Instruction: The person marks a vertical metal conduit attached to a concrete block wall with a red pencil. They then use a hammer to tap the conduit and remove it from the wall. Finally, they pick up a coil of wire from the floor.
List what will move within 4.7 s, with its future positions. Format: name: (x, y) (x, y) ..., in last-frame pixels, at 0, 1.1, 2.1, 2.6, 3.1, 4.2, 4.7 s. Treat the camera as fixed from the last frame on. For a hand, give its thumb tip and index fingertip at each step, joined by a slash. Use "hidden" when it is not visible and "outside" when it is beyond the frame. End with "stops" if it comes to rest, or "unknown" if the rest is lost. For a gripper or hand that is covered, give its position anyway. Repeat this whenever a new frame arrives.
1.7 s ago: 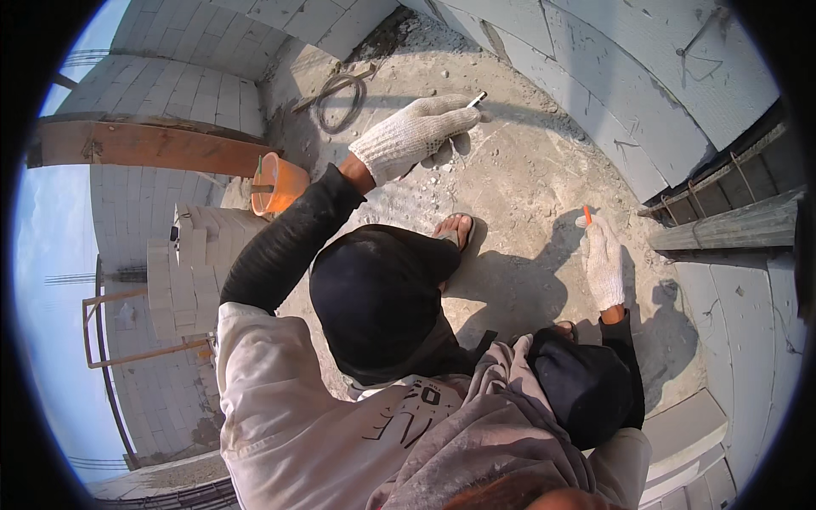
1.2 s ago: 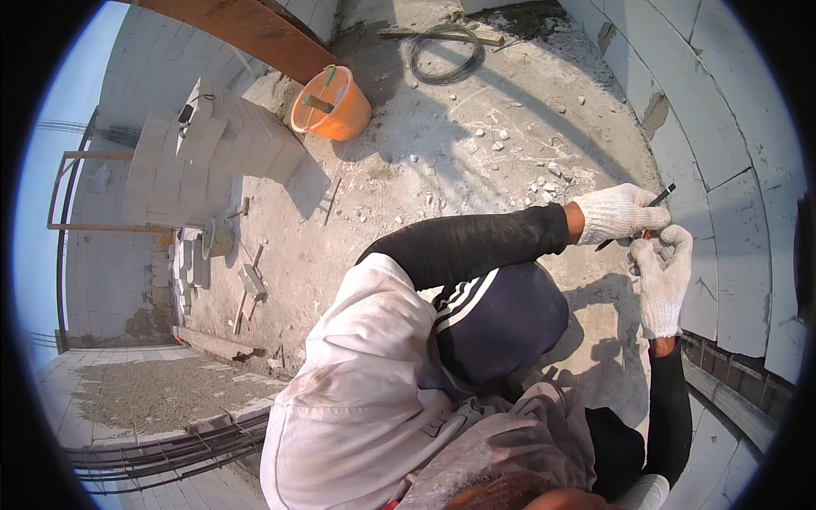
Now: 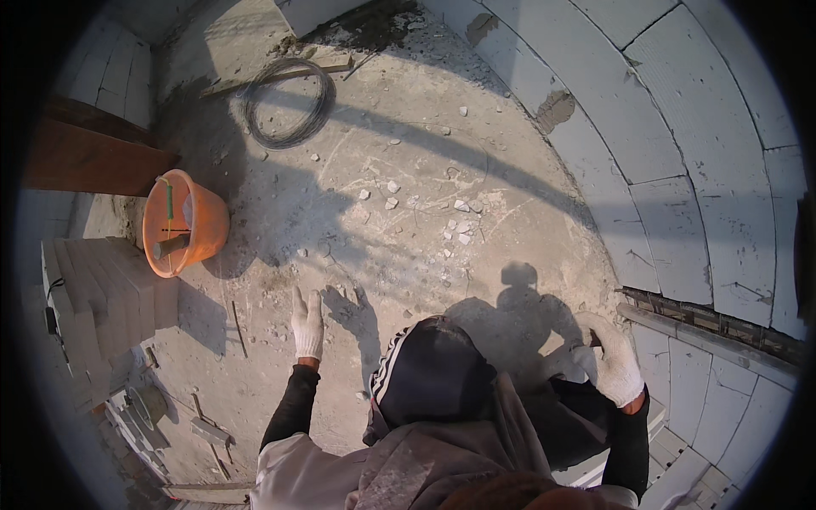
left hand: (310, 293)/(290, 286) (478, 442)/(459, 390) outside/(630, 501) outside unknown
right hand: (576, 355)/(580, 319) (561, 423)/(554, 413) outside unknown

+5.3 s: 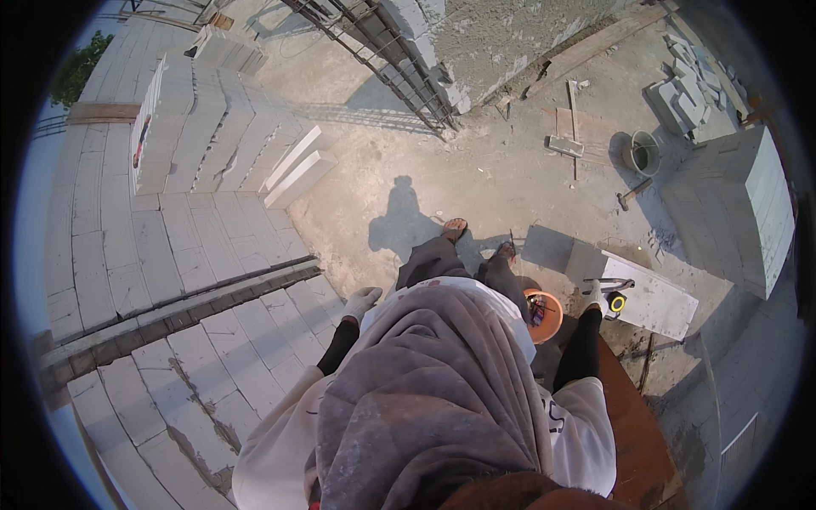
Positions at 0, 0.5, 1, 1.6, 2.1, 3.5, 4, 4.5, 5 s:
steel pincers with black and orange handles: (613, 283) (614, 281) (608, 281) (585, 279) (539, 259) (482, 272) (412, 279) hidden hidden
left hand: (379, 290)/(377, 288) (372, 306)/(372, 307) (359, 309)/(358, 310) (436, 244)/(434, 244) (497, 235)/(505, 243) (427, 299)/(419, 296) (388, 317)/(393, 319) (384, 326)/(389, 327) (361, 318)/(361, 316)
right hand: (593, 281)/(591, 288) (589, 267)/(582, 275) (579, 276)/(588, 290) (555, 267)/(549, 276) (502, 250)/(507, 265) (509, 271)/(517, 273) (470, 276)/(481, 269) (407, 259)/(413, 250) (359, 226)/(364, 216)

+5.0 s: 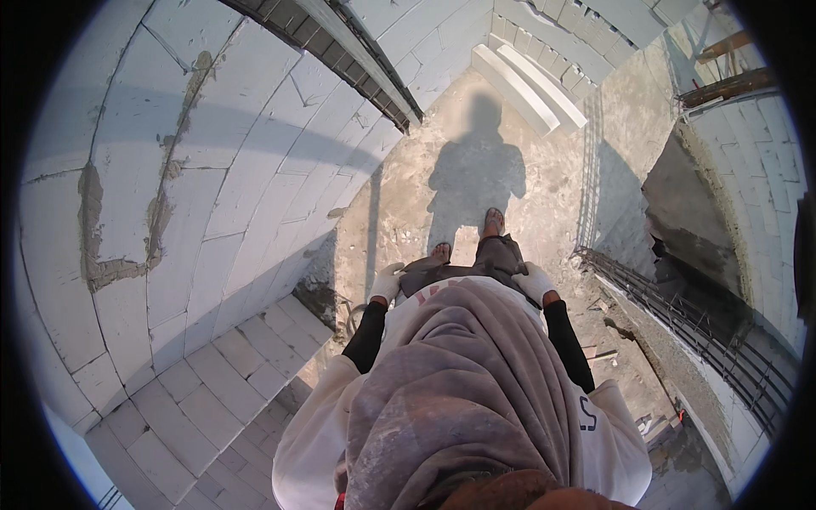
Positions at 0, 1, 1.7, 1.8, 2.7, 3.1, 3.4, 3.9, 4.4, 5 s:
steel pincers with black and orange handles: hidden hidden (418, 1) outside outside outside outside outside outside outside
left hand: (404, 273)/(402, 264) (402, 227)/(402, 229) (353, 103)/(350, 102) (351, 96)/(348, 95) (354, 129)/(350, 128) (360, 133)/(359, 132) (356, 119)/(355, 119) outside outside outside
right hand: (513, 278)/(520, 269) (522, 202)/(530, 195) (442, 18)/(437, 20) (436, 10)/(430, 12) outside outside outside outside outside outside

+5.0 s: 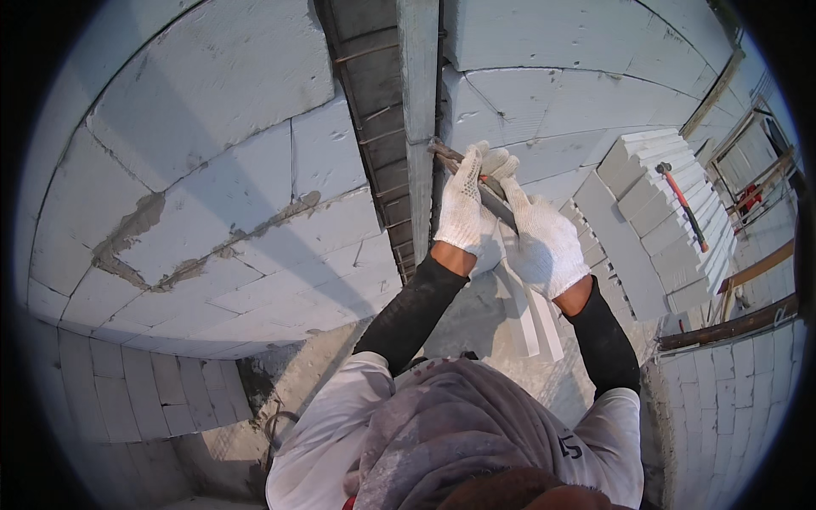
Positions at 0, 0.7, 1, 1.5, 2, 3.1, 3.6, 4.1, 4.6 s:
steel pincers with black and orange handles: (479, 182) (489, 182) (483, 177) (474, 185) (466, 202) (477, 194) (474, 190) (488, 175) (483, 184)
left hand: (472, 152)/(485, 147) (484, 155)/(490, 152) (465, 134)/(478, 151) (433, 148)/(462, 147) (415, 150)/(437, 143) (455, 164)/(474, 157) (458, 167)/(472, 157) (440, 162)/(455, 147) (423, 151)/(452, 143)
right hand: (516, 235)/(512, 185) (517, 228)/(516, 179) (499, 228)/(519, 181) (492, 228)/(490, 228) (485, 237)/(471, 216) (502, 220)/(486, 203) (493, 234)/(486, 205) (515, 208)/(505, 174) (507, 224)/(500, 193)

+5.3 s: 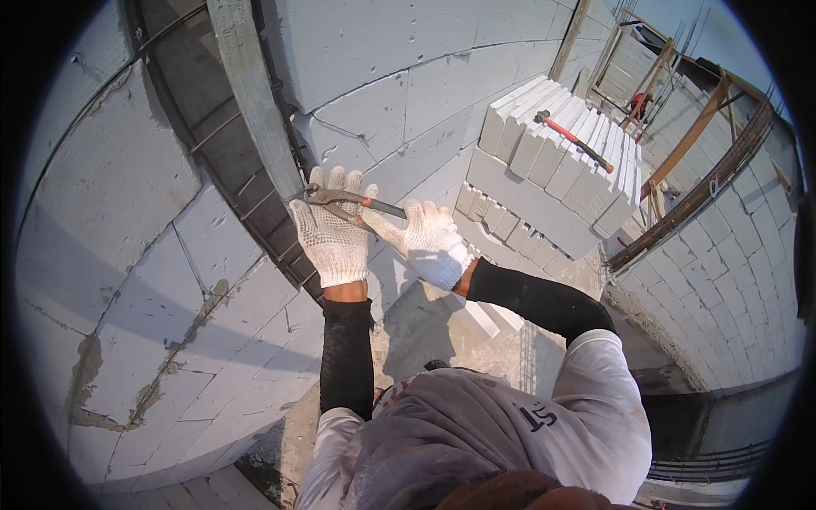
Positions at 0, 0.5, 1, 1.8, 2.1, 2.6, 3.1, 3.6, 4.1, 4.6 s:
steel pincers with black and orange handles: (356, 205) (355, 222) (359, 223) (368, 203) (362, 223) (353, 234) (346, 214) (349, 151) (351, 215) (403, 238)
left hand: (291, 205)/(319, 172) (310, 182)/(328, 167) (328, 173)/(334, 163) (336, 183)/(335, 162) (329, 190)/(330, 166) (332, 193)/(334, 171) (288, 195)/(312, 183) (279, 194)/(291, 190) (261, 242)/(266, 237) (290, 334)/(295, 341)
right hand: (409, 239)/(368, 213) (378, 261)/(379, 256) (383, 268)/(386, 247) (400, 227)/(388, 200) (389, 257)/(374, 250) (372, 278)/(371, 280) (378, 245)/(374, 209) (399, 175)/(385, 152) (376, 248)/(363, 231) (419, 276)/(406, 258)

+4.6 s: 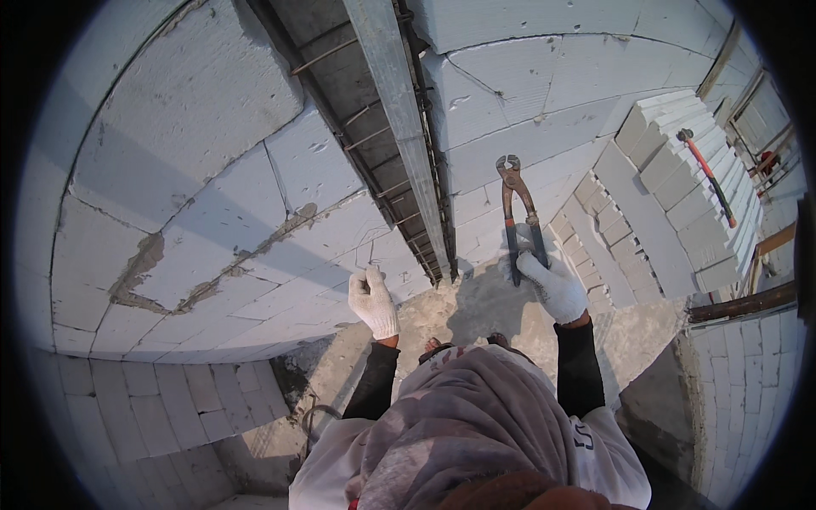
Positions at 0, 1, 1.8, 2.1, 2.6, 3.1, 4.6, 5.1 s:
steel pincers with black and orange handles: (519, 214) (491, 157) (494, 144) (493, 149) (488, 155) (499, 155) (488, 154) (487, 146)
left hand: (372, 268)/(375, 276) (322, 295)/(303, 286) (463, 154)/(462, 141) (464, 143)/(470, 133) (468, 147)/(467, 132) (459, 138)/(465, 130) (456, 139)/(449, 122) (463, 140)/(457, 121)
right hand: (522, 260)/(515, 235) (529, 183)/(509, 153) (534, 174)/(521, 135) (539, 189)/(534, 137) (521, 192)/(520, 149) (532, 183)/(541, 185) (544, 190)/(517, 153) (532, 171)/(509, 136)

